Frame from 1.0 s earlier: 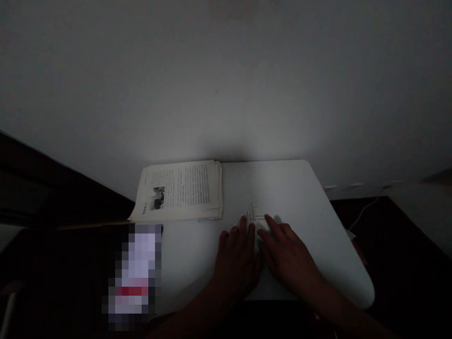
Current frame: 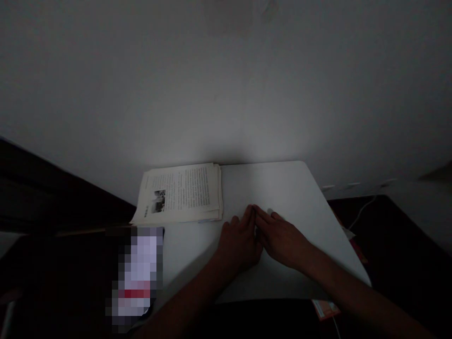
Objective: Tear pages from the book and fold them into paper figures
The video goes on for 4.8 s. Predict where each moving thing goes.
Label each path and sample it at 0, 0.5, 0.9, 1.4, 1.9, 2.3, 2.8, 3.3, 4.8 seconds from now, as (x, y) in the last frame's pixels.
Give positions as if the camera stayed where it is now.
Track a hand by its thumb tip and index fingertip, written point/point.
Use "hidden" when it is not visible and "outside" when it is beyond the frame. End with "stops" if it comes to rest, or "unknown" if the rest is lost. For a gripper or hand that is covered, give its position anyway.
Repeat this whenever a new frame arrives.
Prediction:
folded printed book page: (256, 224) (255, 220) (254, 220) (251, 223) (248, 221) (247, 220) (245, 219) stops
left hand: (257, 238)/(257, 210) (250, 242)/(252, 214) (235, 226)/(238, 215) (227, 223)/(227, 211) (222, 220)/(221, 209) (224, 223)/(225, 212) stops
right hand: (262, 231)/(250, 220) (268, 226)/(257, 217) (277, 215)/(270, 208) (260, 235)/(257, 219) (259, 232)/(256, 218) (258, 231)/(254, 215) (255, 229)/(252, 215) (253, 234)/(249, 218) (251, 235)/(247, 209)

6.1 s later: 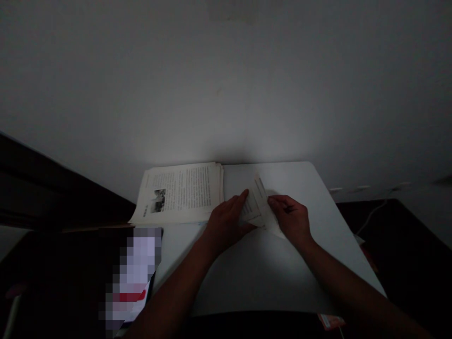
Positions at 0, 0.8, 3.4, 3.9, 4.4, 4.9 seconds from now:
folded printed book page: (258, 205) (258, 207) (271, 226) (251, 201) (260, 208) (254, 220)
left hand: (253, 226)/(249, 190) (254, 229)/(247, 196) (256, 222)/(256, 218) (233, 203)/(235, 205) (249, 216)/(247, 211) (258, 232)/(255, 215)
right hand: (270, 201)/(268, 200) (269, 201)/(273, 209) (301, 251)/(284, 270) (276, 219)/(278, 204) (281, 212)/(283, 195) (272, 216)/(277, 195)

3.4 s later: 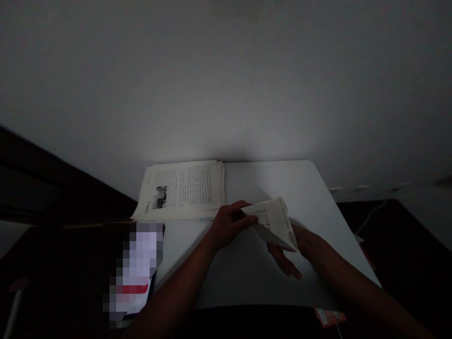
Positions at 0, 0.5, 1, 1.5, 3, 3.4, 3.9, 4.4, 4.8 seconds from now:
folded printed book page: (271, 222) (252, 198) (261, 205) (255, 217) (253, 221) (253, 221) (253, 221) (254, 223) (254, 225)
left hand: (257, 219)/(256, 215) (234, 199)/(236, 202) (250, 213)/(248, 208) (259, 229)/(256, 212) (258, 223)/(255, 219) (258, 223)/(254, 221) (258, 223)/(255, 218) (258, 224)/(255, 222) (257, 228)/(257, 223)
right hand: (301, 247)/(284, 265) (276, 216)/(279, 201) (282, 209)/(284, 192) (273, 212)/(278, 192) (269, 216)/(268, 206) (269, 215)/(268, 208) (274, 208)/(267, 207) (275, 209)/(270, 213) (273, 216)/(270, 218)

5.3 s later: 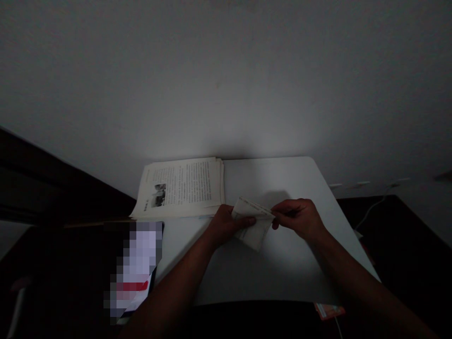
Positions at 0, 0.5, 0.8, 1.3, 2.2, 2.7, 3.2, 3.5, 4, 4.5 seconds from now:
left hand: (256, 222)/(254, 220) (255, 220)/(253, 218) (257, 224)/(252, 220) (257, 224)/(253, 219) (258, 223)/(251, 226) (256, 220)/(251, 225) (253, 218)/(248, 223) (253, 216)/(248, 223) (255, 214)/(250, 222) (254, 220)/(251, 208)
right hand: (271, 216)/(270, 215) (272, 217)/(268, 214) (270, 213)/(268, 216) (271, 216)/(268, 205) (270, 215)/(271, 213) (272, 210)/(275, 205) (270, 209)/(272, 201) (268, 208)/(273, 206) (269, 210)/(269, 216) (269, 214)/(289, 216)

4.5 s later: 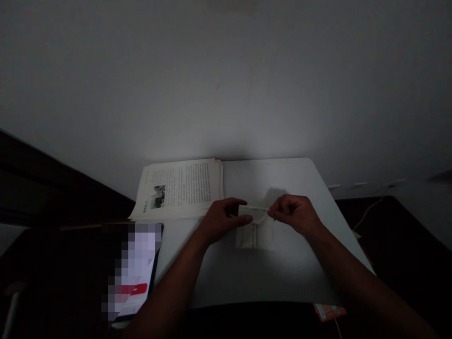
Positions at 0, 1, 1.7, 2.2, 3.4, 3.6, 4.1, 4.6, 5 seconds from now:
folded printed book page: (255, 227) (260, 248) (260, 245) (260, 245) (258, 219) (260, 221) (254, 221) (253, 234) (254, 235)
left hand: (254, 221)/(251, 209) (256, 222)/(254, 226) (255, 223)/(253, 224) (258, 230)/(253, 233) (253, 211)/(248, 218) (254, 211)/(248, 219) (249, 211)/(245, 215) (251, 215)/(250, 217) (252, 216)/(251, 218)
right hand: (269, 214)/(288, 216) (263, 225)/(264, 228) (261, 226)/(264, 230) (261, 228)/(263, 230) (267, 215)/(267, 212) (268, 214)/(268, 212) (269, 216)/(270, 209) (269, 240)/(264, 235) (271, 236)/(267, 236)

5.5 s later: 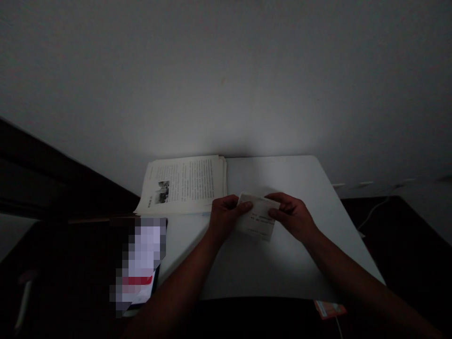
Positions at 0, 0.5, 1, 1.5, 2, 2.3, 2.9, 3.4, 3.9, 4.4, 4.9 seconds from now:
folded printed book page: (256, 218) (259, 218) (258, 217) (255, 216) (256, 216) (256, 215) (257, 214) (256, 211) (255, 210) (252, 207) (251, 205)
left hand: (252, 204)/(248, 209) (254, 204)/(249, 211) (253, 203)/(247, 211) (251, 203)/(245, 209) (251, 202)/(244, 210) (249, 202)/(244, 208) (249, 200)/(242, 210) (248, 199)/(241, 209) (247, 197)/(241, 206) (245, 195)/(236, 207) (244, 194)/(235, 206)
right hand: (269, 213)/(267, 202) (268, 210)/(269, 210) (269, 208)/(269, 211) (272, 203)/(267, 210) (271, 203)/(266, 206) (267, 207)/(270, 215) (266, 209)/(276, 220) (265, 210)/(275, 222) (264, 210)/(271, 219) (263, 214)/(264, 218) (261, 217)/(264, 218)

